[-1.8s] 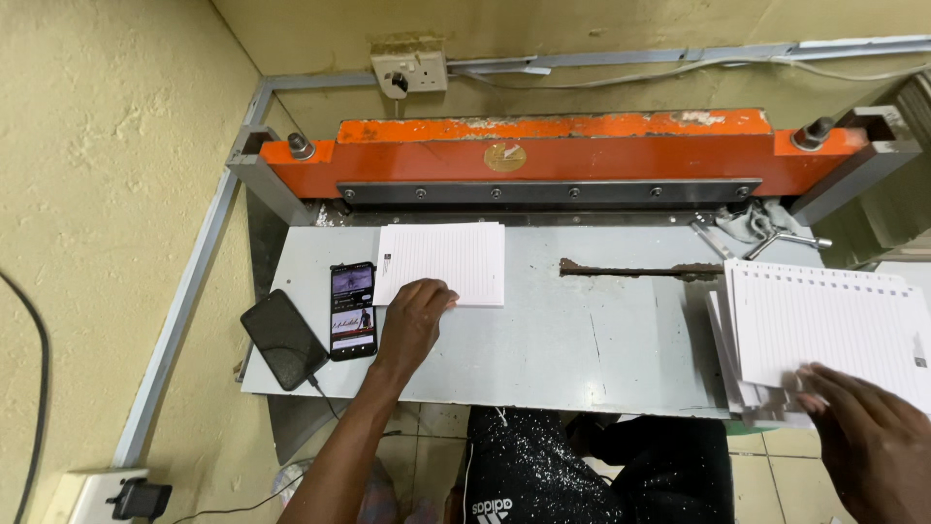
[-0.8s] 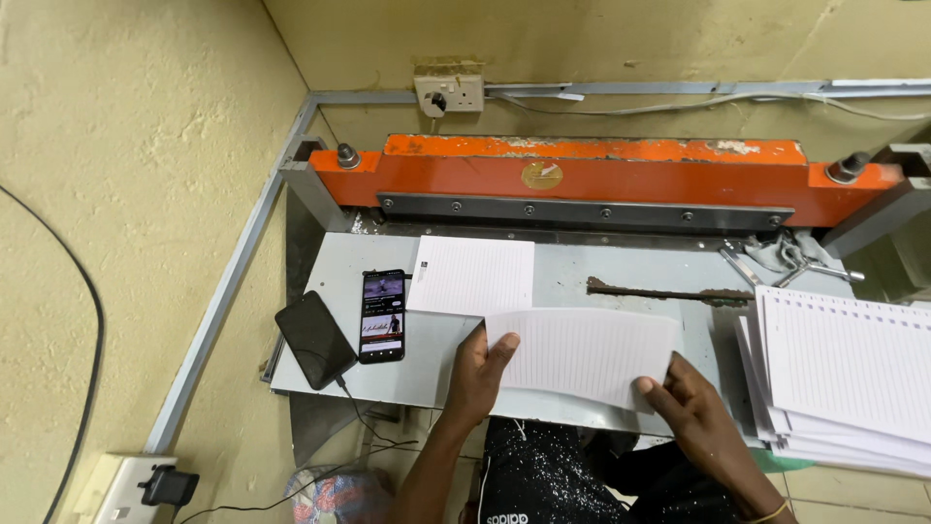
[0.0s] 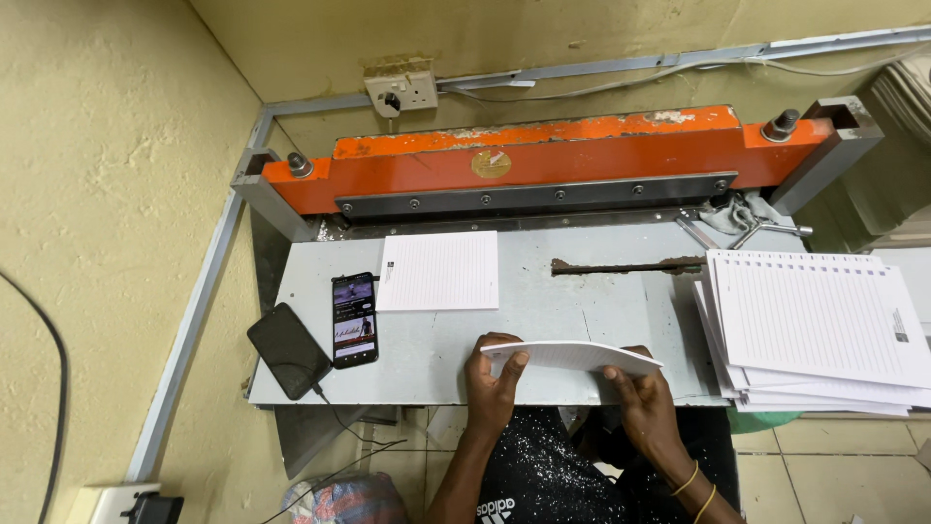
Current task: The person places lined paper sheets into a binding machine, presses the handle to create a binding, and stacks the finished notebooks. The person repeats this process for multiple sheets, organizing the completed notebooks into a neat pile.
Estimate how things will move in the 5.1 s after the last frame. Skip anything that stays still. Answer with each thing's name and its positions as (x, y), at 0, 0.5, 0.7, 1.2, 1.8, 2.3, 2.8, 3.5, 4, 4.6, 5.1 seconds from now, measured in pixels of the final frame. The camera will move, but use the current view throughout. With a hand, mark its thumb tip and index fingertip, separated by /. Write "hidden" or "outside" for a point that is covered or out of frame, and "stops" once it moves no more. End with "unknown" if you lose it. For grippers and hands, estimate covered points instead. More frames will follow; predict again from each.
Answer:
bundle of lined paper sheets: (567, 358) (597, 281) (612, 252) (618, 242) (615, 244) (602, 247) (858, 264) (802, 315) stops
bundle of lined paper sheets: (438, 271) (438, 271) (438, 271) (438, 271) (438, 271) (438, 271) (438, 271) (472, 317) (563, 344) (565, 345) (608, 258)
left hand: (523, 352)/(517, 344) (557, 272)/(538, 270) (558, 274)/(552, 271) (561, 259)/(550, 248) (553, 319)/(544, 303) (450, 315)/(449, 305) (448, 308)/(452, 303) (437, 346)/(428, 333) (503, 340)/(507, 322) (518, 334)/(500, 322) (555, 265)/(549, 267)
right hand: (607, 371)/(602, 384) (624, 322)/(610, 332) (636, 284)/(624, 288) (642, 268)/(637, 273) (641, 265)/(641, 269) (626, 272)/(626, 276) (851, 386)/(846, 348) (504, 313)/(504, 302) (606, 356)/(603, 343) (612, 367)/(605, 371) (638, 290)/(630, 294)

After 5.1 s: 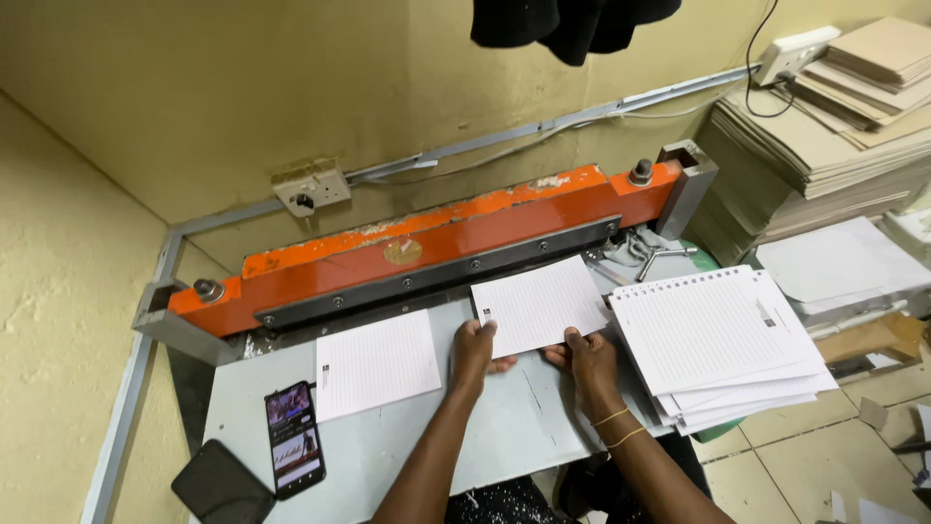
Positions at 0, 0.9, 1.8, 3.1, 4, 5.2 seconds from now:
bundle of lined paper sheets: (538, 306) (541, 292) (519, 324) (717, 328) stops
bundle of lined paper sheets: (378, 364) (378, 364) (378, 364) (375, 359) (508, 405) (540, 293)
left hand: (492, 324)/(488, 326) (495, 315)/(484, 302) (448, 353)/(439, 337) (355, 418)/(352, 408) (459, 411)/(452, 403) (492, 319)/(481, 308)
right hand: (572, 331)/(566, 335) (570, 305)/(571, 309) (557, 331)/(568, 343) (411, 346)/(414, 340) (549, 407)/(556, 423) (563, 309)/(564, 314)

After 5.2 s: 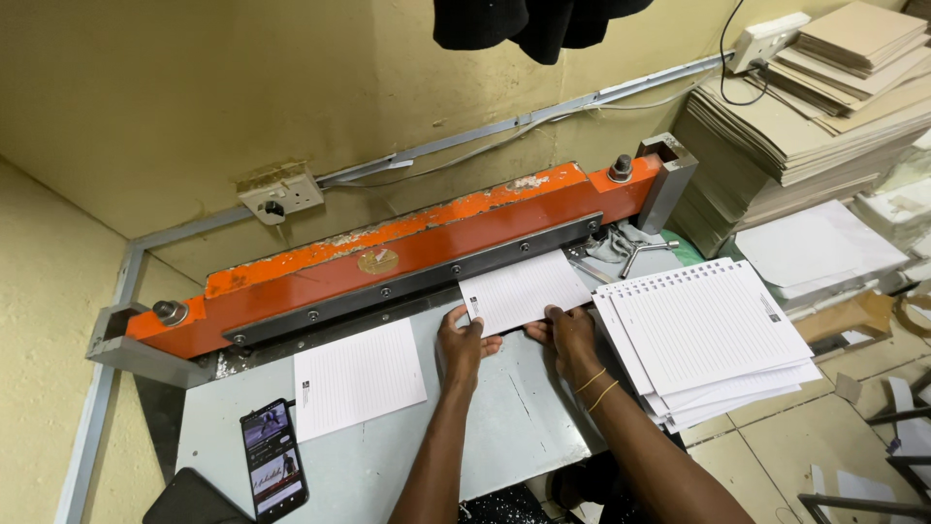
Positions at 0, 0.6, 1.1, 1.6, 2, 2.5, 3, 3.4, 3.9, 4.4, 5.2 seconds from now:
bundle of lined paper sheets: (524, 293) (526, 290) (515, 299) (733, 262) (694, 312) stops
bundle of lined paper sheets: (359, 378) (359, 378) (359, 378) (359, 378) (354, 366) (437, 412) (503, 401) (506, 404) (517, 324) (524, 291) (523, 295)
left hand: (476, 321)/(465, 310) (484, 398)/(478, 378) (389, 411)/(386, 398) (382, 404)/(389, 396) (367, 390)/(368, 383) (357, 422)/(340, 408) (445, 416)/(446, 402) (456, 414)/(449, 405) (473, 325)/(462, 327) (473, 326)/(466, 316) (478, 377)/(475, 363)
right hand: (548, 308)/(549, 312) (550, 306)/(550, 303) (539, 319)/(540, 320) (763, 367)/(752, 336) (560, 378)/(536, 379) (477, 404)/(484, 401) (541, 401)/(546, 401) (541, 406)/(549, 399) (545, 355)/(543, 365) (549, 306)/(549, 312) (549, 306)/(548, 308)

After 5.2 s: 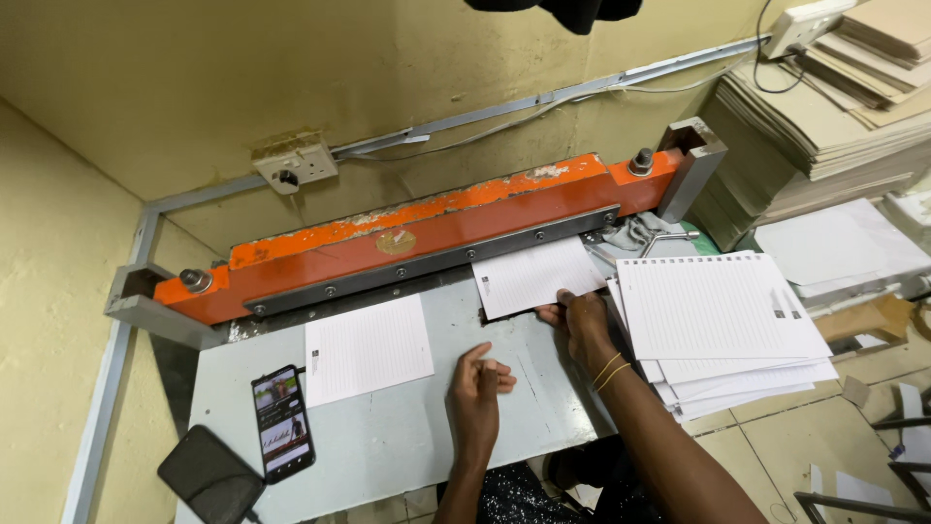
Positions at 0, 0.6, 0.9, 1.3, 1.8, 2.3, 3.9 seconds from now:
bundle of lined paper sheets: (537, 278) (511, 314) (771, 253) (697, 296) stops
bundle of lined paper sheets: (368, 349) (368, 349) (363, 343) (377, 372) (478, 390) (508, 409) (536, 276)
left hand: (488, 356)/(486, 342) (390, 380)/(391, 378) (379, 371)/(387, 366) (390, 389)/(393, 385) (411, 385)/(407, 360) (451, 416)/(452, 403) (487, 300)/(475, 288)
right hand: (563, 290)/(561, 292) (539, 326)/(543, 332) (752, 321)/(746, 348) (546, 377)/(515, 389) (535, 381)/(527, 366) (554, 403)/(554, 398) (563, 289)/(567, 292)

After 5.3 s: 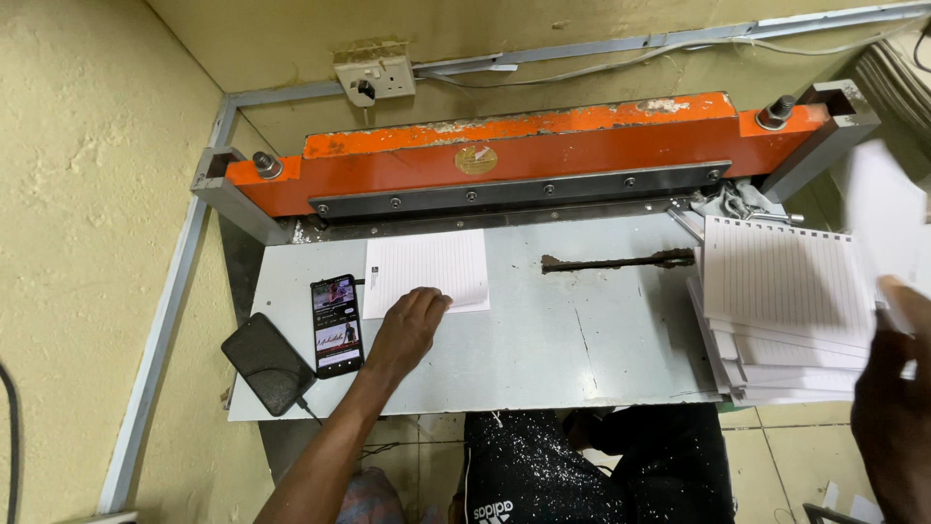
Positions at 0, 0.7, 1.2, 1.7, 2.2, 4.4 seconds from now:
bundle of lined paper sheets: (890, 233) (807, 279) stops
bundle of lined paper sheets: (426, 271) (486, 333) (569, 344) (568, 347) (587, 262) (892, 230)
left hand: (427, 310)/(446, 299) (474, 374)/(465, 349) (511, 341)/(517, 326) (520, 338)/(512, 330) (543, 248)/(524, 247) (433, 309)/(438, 305)
right hand: (899, 322)/(890, 285) (525, 334)/(514, 323) (612, 358)/(607, 350) (609, 359)/(634, 388) (620, 294)/(608, 298) (857, 337)/(873, 312)

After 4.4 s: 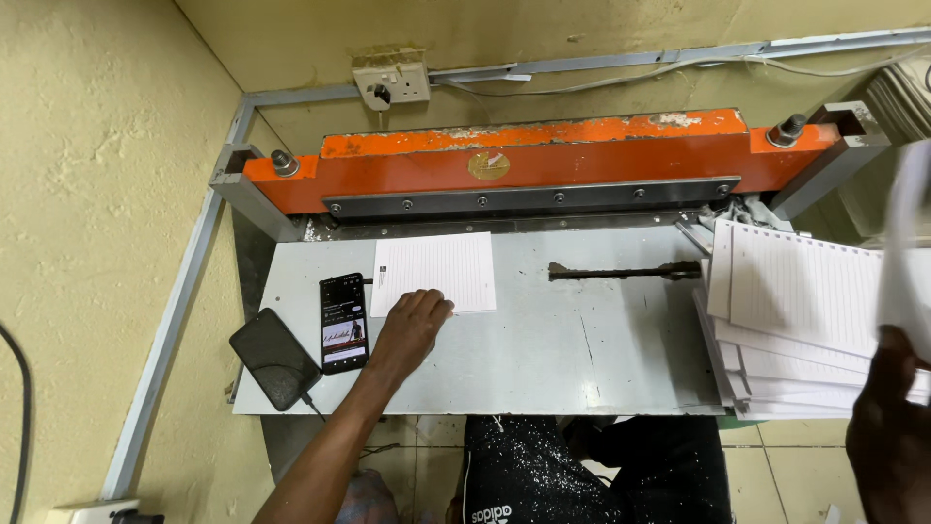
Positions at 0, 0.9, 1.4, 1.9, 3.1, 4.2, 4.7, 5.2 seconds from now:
bundle of lined paper sheets: (908, 247) (801, 298) (801, 298) (801, 298) (801, 298) hidden hidden hidden
bundle of lined paper sheets: (433, 272) (532, 337) (577, 350) (578, 331) (616, 246) (768, 256) (812, 289) (812, 289)
bundle of lined paper sheets: hidden (434, 274) (434, 274) (434, 274) (434, 274) (483, 338) (504, 369) (526, 462)
left hand: (443, 311)/(448, 307) (465, 317)/(447, 295) (519, 347)/(517, 337) (533, 320)/(523, 312) (562, 265)/(549, 253) (474, 317)/(462, 289) (435, 377)/(426, 366) (464, 426)/(468, 413)
right hand: (869, 353)/(887, 329) (582, 335)/(578, 327) (618, 363)/(615, 363) (627, 382)/(614, 375) (639, 265)/(638, 271) (768, 326)/(764, 332) (692, 415)/(670, 409) (581, 480)/(573, 465)

